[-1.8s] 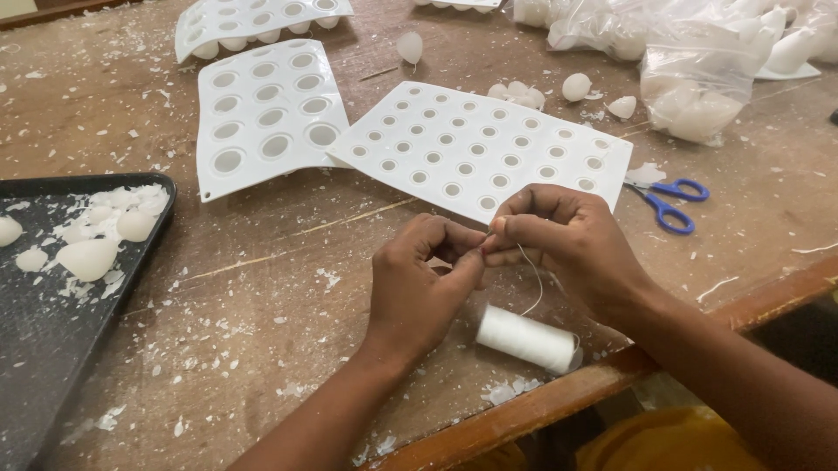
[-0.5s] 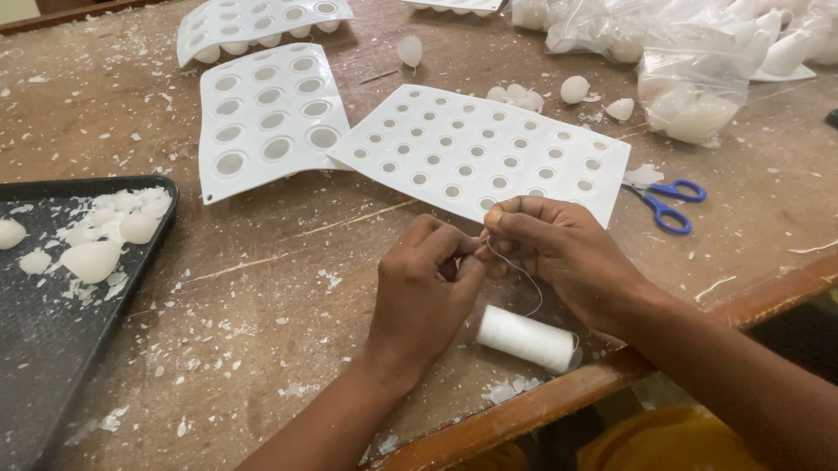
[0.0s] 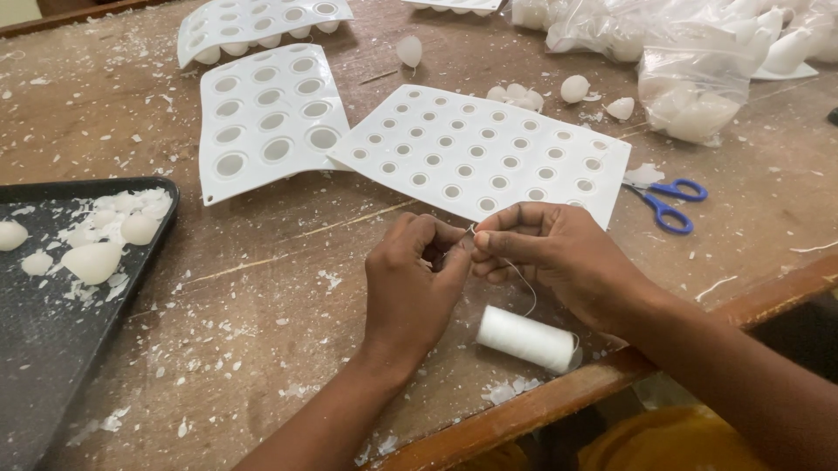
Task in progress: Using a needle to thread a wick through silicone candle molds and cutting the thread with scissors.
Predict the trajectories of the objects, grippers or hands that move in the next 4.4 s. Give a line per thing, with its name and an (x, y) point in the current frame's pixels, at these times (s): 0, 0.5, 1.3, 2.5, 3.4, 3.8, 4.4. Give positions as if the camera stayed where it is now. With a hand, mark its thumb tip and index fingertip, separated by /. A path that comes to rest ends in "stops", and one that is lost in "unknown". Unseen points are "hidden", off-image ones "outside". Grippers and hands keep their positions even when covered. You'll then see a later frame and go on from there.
left hand: (461, 245)/(455, 250) (462, 248)/(456, 249) (459, 228)/(460, 222) (462, 237)/(476, 227) (464, 237)/(469, 235) stops
right hand: (489, 238)/(477, 238) (497, 224)/(486, 231) (488, 231)/(476, 235) (494, 217)/(485, 220) (492, 219)/(482, 224) stops

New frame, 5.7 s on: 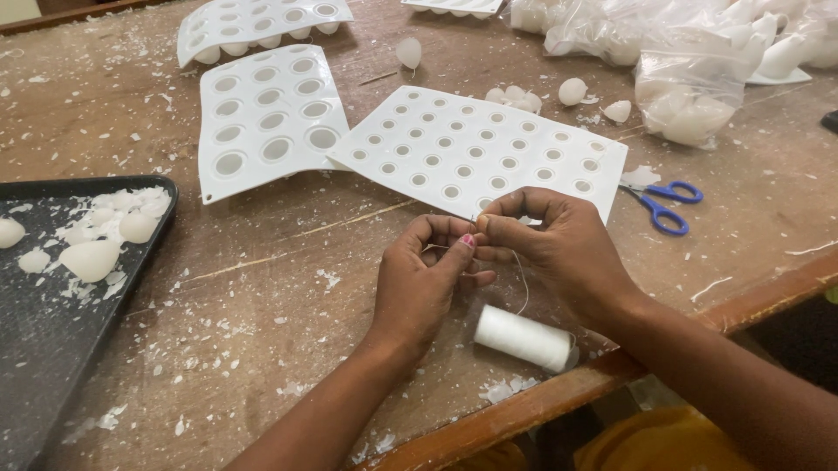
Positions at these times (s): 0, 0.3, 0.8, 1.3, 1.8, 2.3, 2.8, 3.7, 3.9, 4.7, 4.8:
long metal needle: (473, 225) (473, 225) (473, 225) (474, 225) hidden hidden hidden (473, 225) (476, 228) (484, 241) (484, 240)
left hand: (469, 237)/(473, 233) (469, 235)/(473, 232) (470, 237)/(474, 234) (471, 237)/(474, 232) (472, 236)/(474, 234) (471, 236)/(474, 233) (471, 236)/(473, 234) (471, 238)/(474, 234) (471, 240)/(474, 237) (476, 253)/(475, 253) (474, 252)/(473, 252)
right hand: (492, 221)/(483, 220) (493, 218)/(485, 222) (491, 219)/(486, 223) (491, 220)/(483, 223) (492, 221)/(482, 222) (494, 218)/(483, 219) (493, 218)/(481, 218) (497, 215)/(480, 219) stops

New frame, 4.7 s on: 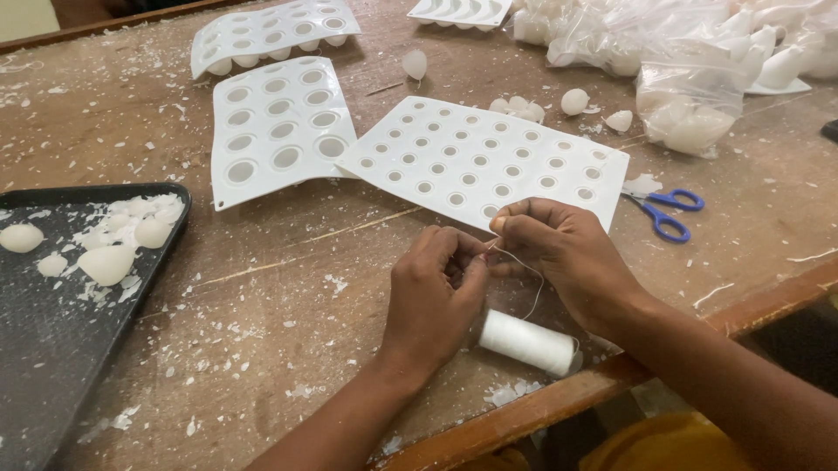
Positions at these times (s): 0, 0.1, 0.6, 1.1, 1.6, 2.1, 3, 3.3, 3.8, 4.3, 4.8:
white wick thread strand: (532, 270) (531, 269) (524, 273) (521, 280) (521, 280) (520, 280) (523, 283) (522, 284) (525, 283) stops
left hand: (479, 261)/(478, 262) (477, 260)/(476, 261) (470, 253)/(471, 254) (474, 254)/(472, 256) (473, 253)/(471, 257) (473, 255)/(471, 256) (474, 261)/(469, 266) (474, 261)/(474, 267) (472, 265)/(470, 270) (471, 264)/(474, 272) (474, 275)/(473, 278)
right hand: (503, 220)/(493, 231) (503, 220)/(492, 229) (505, 230)/(490, 230) (496, 241)/(487, 251) (495, 239)/(485, 247) (498, 234)/(483, 247) (492, 252)/(487, 251) (499, 243)/(490, 244) (505, 245)/(495, 244) (505, 256)/(494, 240) (505, 264)/(495, 254)

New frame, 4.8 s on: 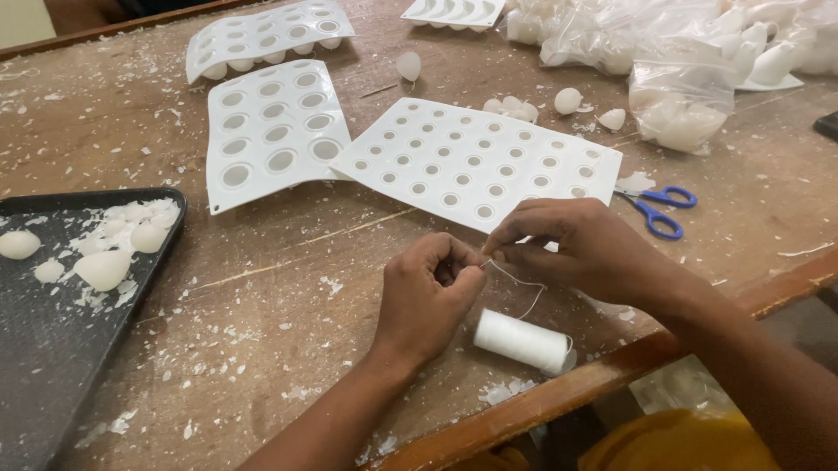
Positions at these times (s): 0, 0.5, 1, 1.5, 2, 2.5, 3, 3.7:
white wick thread strand: (526, 283) (529, 279) (535, 297) (534, 286) stops
right hand: (502, 260)/(492, 251) (508, 262)/(496, 254) (515, 272)/(503, 251) (507, 267)/(515, 272) (502, 268)/(513, 274) (500, 268)/(512, 275) (500, 266)/(513, 274) (503, 253)/(506, 260)

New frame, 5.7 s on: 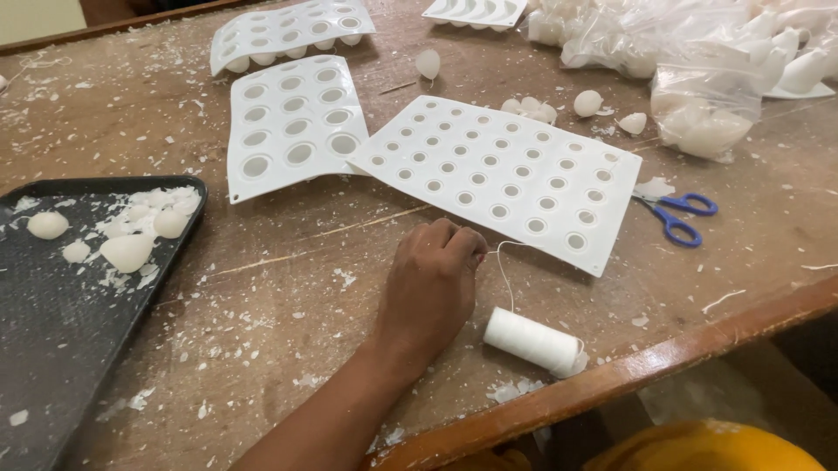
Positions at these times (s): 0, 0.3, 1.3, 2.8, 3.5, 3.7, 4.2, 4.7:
long metal needle: hidden hidden (485, 218) (581, 169) (615, 179) (619, 176) (544, 248) (541, 250)
white silicone mold with small cavities: (500, 171) (500, 171) (500, 171) (500, 171) (500, 171) (504, 174) (479, 164) (478, 166)
white wick thread strand: (500, 262) (500, 262) (507, 273) (558, 274) (586, 254) (592, 259) (564, 300) (558, 302)
left hand: (473, 254)/(477, 251) (470, 253)/(474, 253) (460, 225)/(474, 199) (499, 261)/(491, 246) (535, 267)/(551, 227) (553, 255)/(560, 237) (495, 185)/(501, 180) (497, 188)/(502, 182)
right hand: outside (562, 381)/(571, 378) (506, 234)/(506, 228) (586, 208)/(577, 199) (615, 213)/(604, 206) (621, 206)/(608, 197) (556, 278)/(552, 278) (554, 283)/(547, 281)

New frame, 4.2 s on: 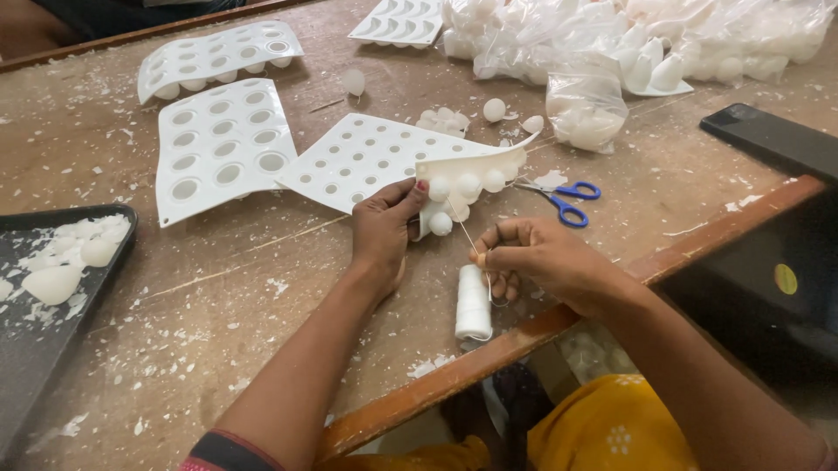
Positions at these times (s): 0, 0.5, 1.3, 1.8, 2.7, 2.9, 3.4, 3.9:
long metal needle: (466, 235) (464, 237) (478, 224) (460, 199) (555, 154) (564, 150) hidden hidden
white silicone mold with small cavities: (399, 162) (398, 164) (410, 174) (409, 175) (410, 171) (416, 170) (413, 170) (417, 177)
white wick thread strand: (488, 281) (483, 283) (489, 268) (488, 281) (490, 266) (493, 266) (491, 260) (460, 283)
left hand: (422, 182)/(429, 178) (424, 185)/(431, 180) (456, 214)/(464, 203) (466, 232)/(476, 217) (465, 235)/(476, 221) (467, 233)/(477, 220) (461, 217)/(464, 211) (469, 267)/(479, 233)
right hand: (478, 262)/(476, 263) (476, 266)/(473, 265) (485, 222)/(498, 214) (500, 197)/(501, 203) (572, 142)/(565, 145) (571, 148)/(569, 150) (508, 261)/(499, 264) (477, 276)/(491, 279)

